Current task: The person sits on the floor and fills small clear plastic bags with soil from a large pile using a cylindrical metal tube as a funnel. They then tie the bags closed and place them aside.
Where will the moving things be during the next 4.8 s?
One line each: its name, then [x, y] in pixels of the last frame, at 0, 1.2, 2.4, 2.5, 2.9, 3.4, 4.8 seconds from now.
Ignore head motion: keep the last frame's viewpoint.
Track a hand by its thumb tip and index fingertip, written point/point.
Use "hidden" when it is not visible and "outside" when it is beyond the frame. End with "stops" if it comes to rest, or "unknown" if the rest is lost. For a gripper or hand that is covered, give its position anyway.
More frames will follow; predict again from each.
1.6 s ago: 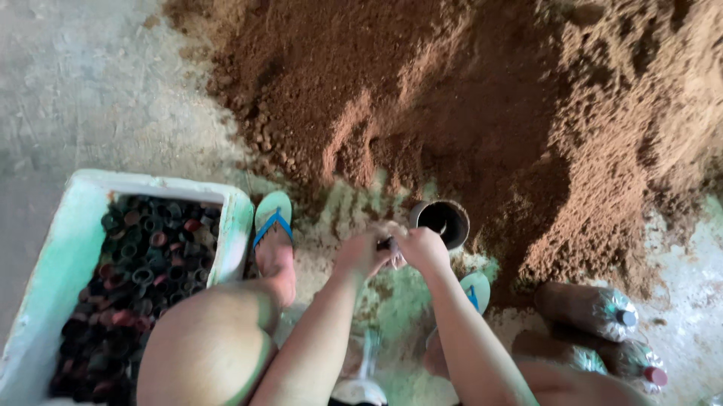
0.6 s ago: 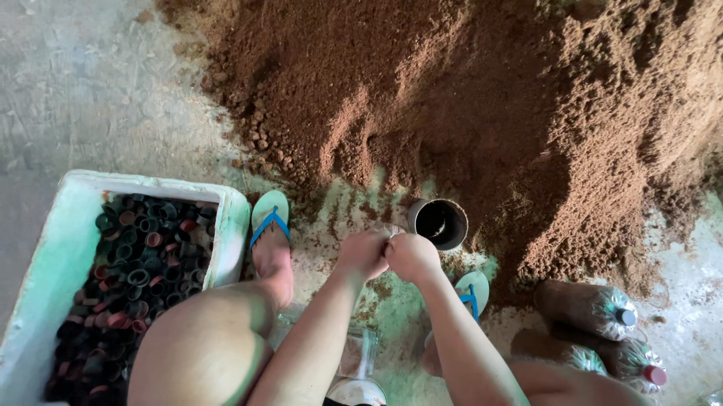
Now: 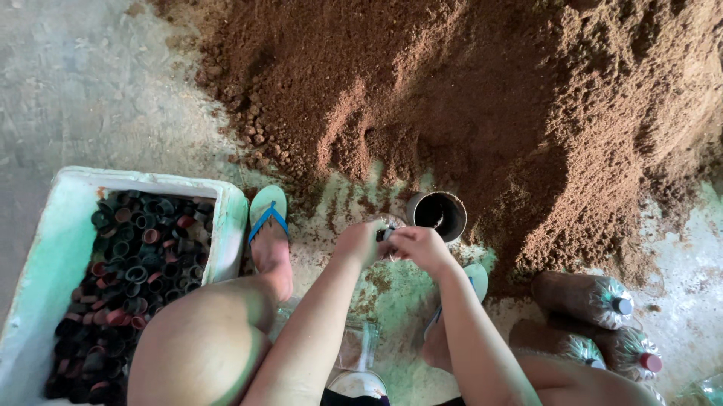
left hand: [395, 247]/[392, 236] [392, 240]/[391, 237] [398, 244]/[393, 232] [397, 244]/[393, 231] [394, 243]/[390, 234] [397, 244]/[393, 235] [382, 236]/[390, 235]
right hand: [392, 239]/[393, 234] [409, 239]/[404, 238] [414, 241]/[407, 235] [413, 240]/[403, 231] [412, 241]/[402, 233] [402, 238]/[401, 234] [407, 237]/[399, 233]

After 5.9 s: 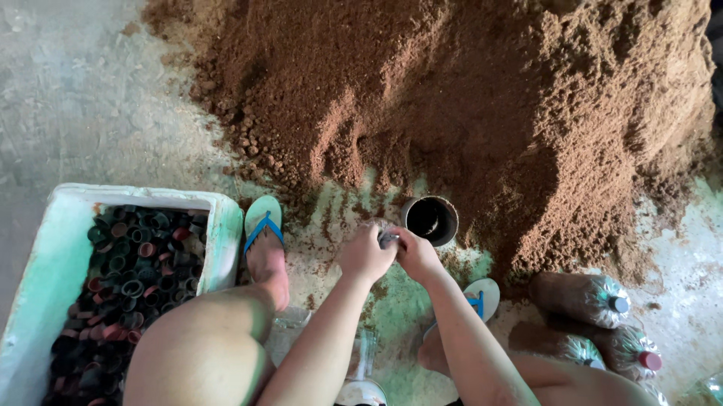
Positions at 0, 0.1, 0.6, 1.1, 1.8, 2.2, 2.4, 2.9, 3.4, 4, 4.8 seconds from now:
left hand: [396, 242]/[380, 238] [389, 246]/[381, 235] [401, 236]/[389, 237] [375, 230]/[369, 241] [389, 244]/[386, 233] [379, 251]/[378, 237] [379, 247]/[377, 235] [368, 249]/[372, 233] [372, 262]/[373, 231] [370, 266]/[370, 231] [380, 237]/[376, 223]
right hand: [395, 248]/[389, 230] [394, 246]/[388, 229] [391, 244]/[387, 227] [392, 249]/[384, 228] [393, 251]/[385, 234] [390, 248]/[382, 233] [389, 254]/[381, 233] [377, 249]/[384, 233] stops

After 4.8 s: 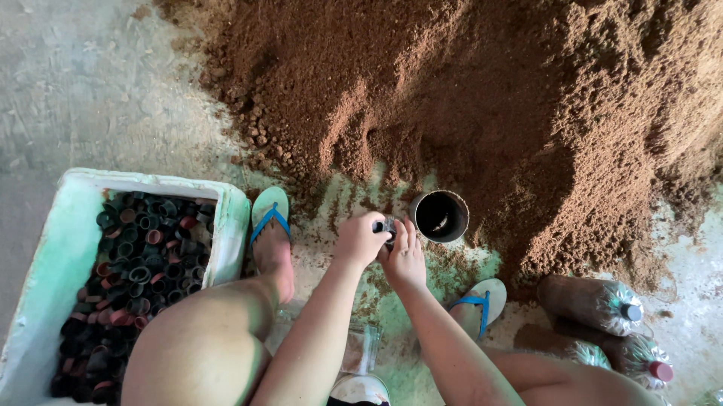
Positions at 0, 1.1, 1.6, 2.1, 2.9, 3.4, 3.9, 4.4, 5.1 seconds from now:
left hand: [389, 234]/[385, 219] [388, 238]/[389, 219] [389, 241]/[393, 226] [388, 242]/[393, 227] [396, 244]/[372, 226] [391, 229]/[373, 221] [393, 230]/[373, 221] [404, 234]/[375, 221] [401, 242]/[369, 225]
right hand: [380, 246]/[398, 223] [381, 247]/[396, 221] [382, 252]/[395, 218] [395, 236]/[393, 219] [396, 238]/[406, 220] [396, 229]/[409, 218] [394, 229]/[408, 223] [391, 238]/[407, 221] [392, 240]/[408, 221]

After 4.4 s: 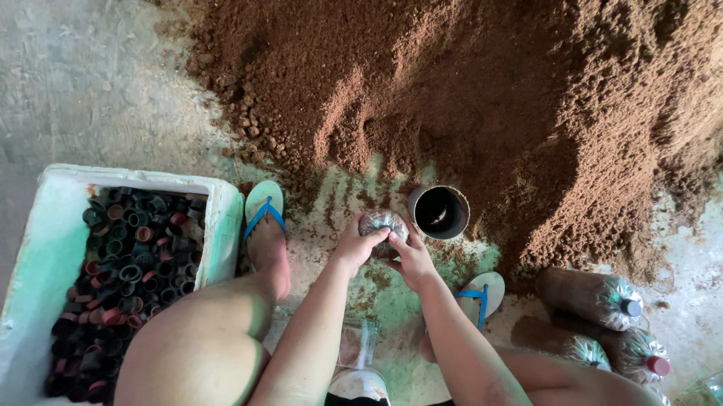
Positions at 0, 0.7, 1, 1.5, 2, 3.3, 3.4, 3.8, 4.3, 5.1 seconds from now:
soil-filled plastic bag with black cap: [382, 231] [383, 232] [382, 231] [383, 230] [383, 239] [381, 233] [380, 233] [379, 234] [385, 239] [470, 272]
left hand: [400, 229]/[371, 214] [398, 238]/[365, 219] [398, 232]/[366, 219] [393, 223]/[370, 217] [393, 235]/[379, 216] [395, 251]/[361, 223] [395, 253]/[362, 224] [394, 229]/[360, 215] [403, 239]/[375, 220] [447, 308]/[465, 277]
right hand: [388, 232]/[404, 214] [389, 235]/[405, 214] [390, 231]/[404, 214] [390, 224]/[398, 219] [393, 223]/[402, 217] [401, 231]/[411, 231] [394, 233]/[409, 228] [388, 231]/[405, 218] [390, 240]/[402, 221] [486, 289]/[477, 264]

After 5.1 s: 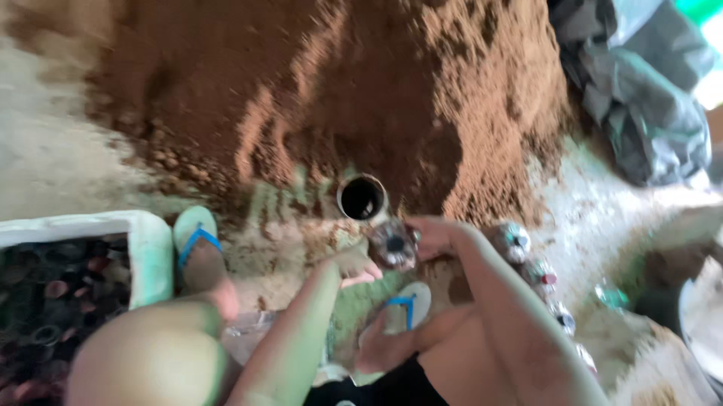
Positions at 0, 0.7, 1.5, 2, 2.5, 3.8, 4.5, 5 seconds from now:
soil-filled plastic bag with black cap: [393, 244] [442, 249] [467, 269] [481, 263] [479, 260] [465, 263] stops
left hand: [381, 278]/[391, 249] [433, 273]/[421, 252] [452, 285]/[448, 257] [473, 282]/[461, 260] [467, 277]/[451, 260] [308, 280]/[296, 268] [301, 318]/[302, 322] [308, 320]/[310, 324]
right hand: [411, 256]/[400, 239] [451, 273]/[461, 254] [451, 285]/[455, 292] [464, 284]/[457, 280] [470, 286]/[454, 280] [321, 261]/[324, 255] [318, 339]/[330, 333] [321, 339]/[331, 342]

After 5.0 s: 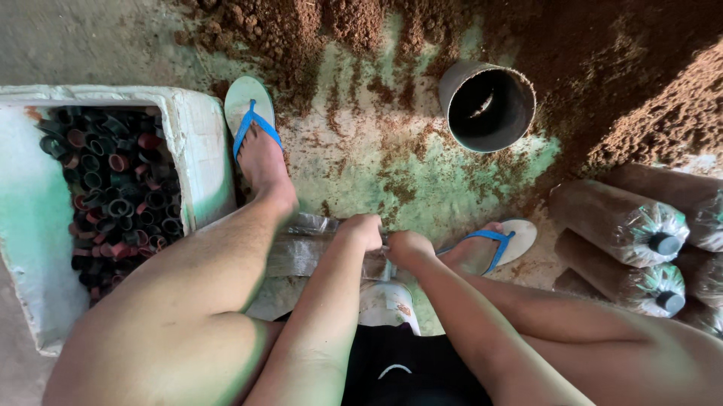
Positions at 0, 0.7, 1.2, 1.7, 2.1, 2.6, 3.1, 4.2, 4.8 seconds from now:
empty clear plastic bag: [316, 253] [323, 253] [375, 231] [434, 104] [384, 150] [408, 186] [413, 169] [409, 164] [417, 183]
left hand: [373, 241]/[375, 240] [371, 235]/[372, 231] [391, 210]/[388, 206] [420, 136]/[417, 129] [378, 93]/[367, 104] [406, 178]/[393, 178] [391, 122]/[389, 144] [408, 121]/[394, 120] [420, 186]/[393, 130]
right hand: [386, 253]/[396, 255] [392, 248]/[396, 248] [408, 177]/[411, 180] [467, 121]/[498, 68] [396, 203]/[403, 201] [418, 186]/[445, 157] [427, 157]/[430, 140] [424, 149]/[422, 143] [435, 157]/[430, 149]

